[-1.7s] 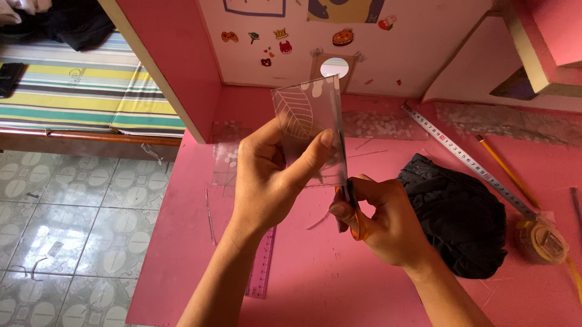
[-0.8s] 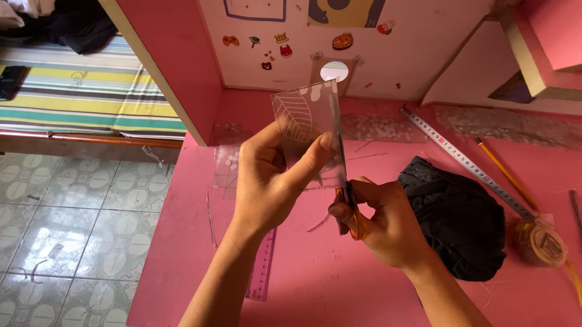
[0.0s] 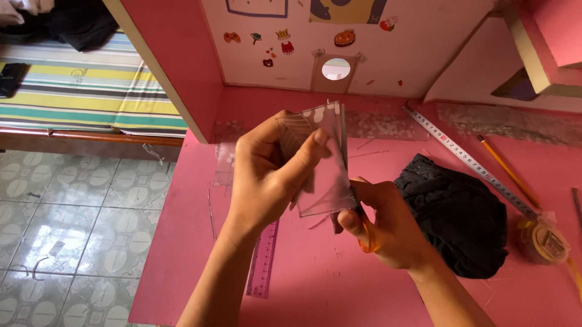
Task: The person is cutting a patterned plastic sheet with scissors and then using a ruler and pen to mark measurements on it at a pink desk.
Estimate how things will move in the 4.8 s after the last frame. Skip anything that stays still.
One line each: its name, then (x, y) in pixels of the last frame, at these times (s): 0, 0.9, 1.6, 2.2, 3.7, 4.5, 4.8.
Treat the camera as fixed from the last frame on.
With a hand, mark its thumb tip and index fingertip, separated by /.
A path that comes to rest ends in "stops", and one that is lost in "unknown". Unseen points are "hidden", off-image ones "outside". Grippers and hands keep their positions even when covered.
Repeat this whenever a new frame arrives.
clear leaf-patterned plastic sheet: (317, 161) (326, 172) (326, 171) (324, 170) stops
left hand: (323, 132)/(320, 155) (333, 141)/(325, 163) (333, 144)/(324, 163) (331, 141)/(323, 163) stops
right hand: (340, 212)/(341, 231) (342, 214)/(343, 222) (339, 213)/(343, 224) (340, 216)/(349, 228) (337, 212)/(355, 231) (334, 208)/(345, 225) (338, 210)/(345, 224)

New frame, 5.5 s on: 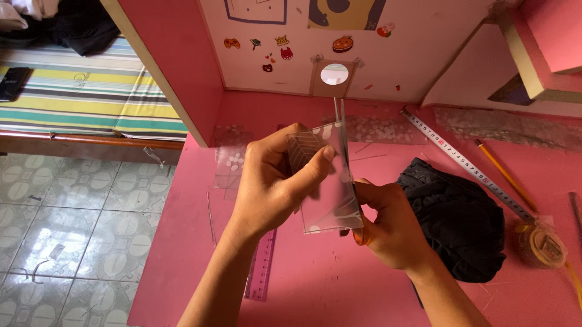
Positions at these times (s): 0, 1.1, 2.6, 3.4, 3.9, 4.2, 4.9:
clear leaf-patterned plastic sheet: (325, 178) (323, 178) (336, 170) (286, 134) (283, 127) (292, 130) (298, 135)
orange-handled scissors: (353, 189) (353, 187) (441, 149) (393, 151) (359, 175) (357, 172) (354, 177)
left hand: (334, 150)/(326, 170) (331, 150)/(324, 168) (352, 186)/(357, 187) (324, 135)/(332, 123) (325, 134)/(322, 129) (339, 142)/(325, 144) (344, 145)/(326, 157)
right hand: (350, 224)/(358, 236) (351, 218)/(350, 228) (373, 166)/(383, 162) (379, 158)/(345, 157) (338, 202)/(335, 168) (363, 206)/(326, 193) (361, 215)/(330, 205)

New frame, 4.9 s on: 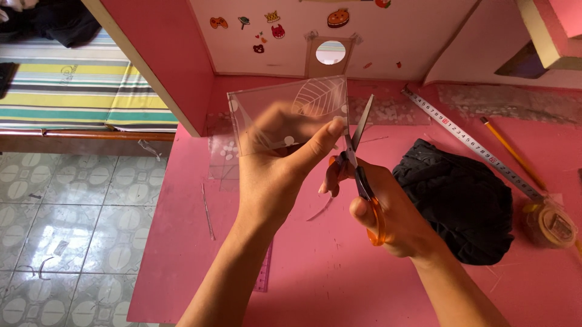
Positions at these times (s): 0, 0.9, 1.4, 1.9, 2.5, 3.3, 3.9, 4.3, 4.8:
right hand: (361, 202)/(329, 192) (362, 199)/(332, 196) (360, 197)/(334, 197) (356, 193)/(337, 201) (346, 189)/(341, 206) (340, 188)/(340, 201) (336, 187)/(340, 200) (333, 187)/(337, 198) (330, 182)/(339, 199)

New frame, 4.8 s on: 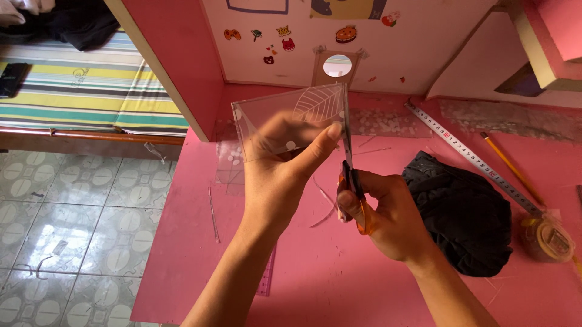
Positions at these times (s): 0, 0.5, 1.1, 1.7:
left hand: (338, 131)/(323, 143) (337, 130)/(325, 138) (329, 122)/(319, 143) (325, 122)/(313, 145)

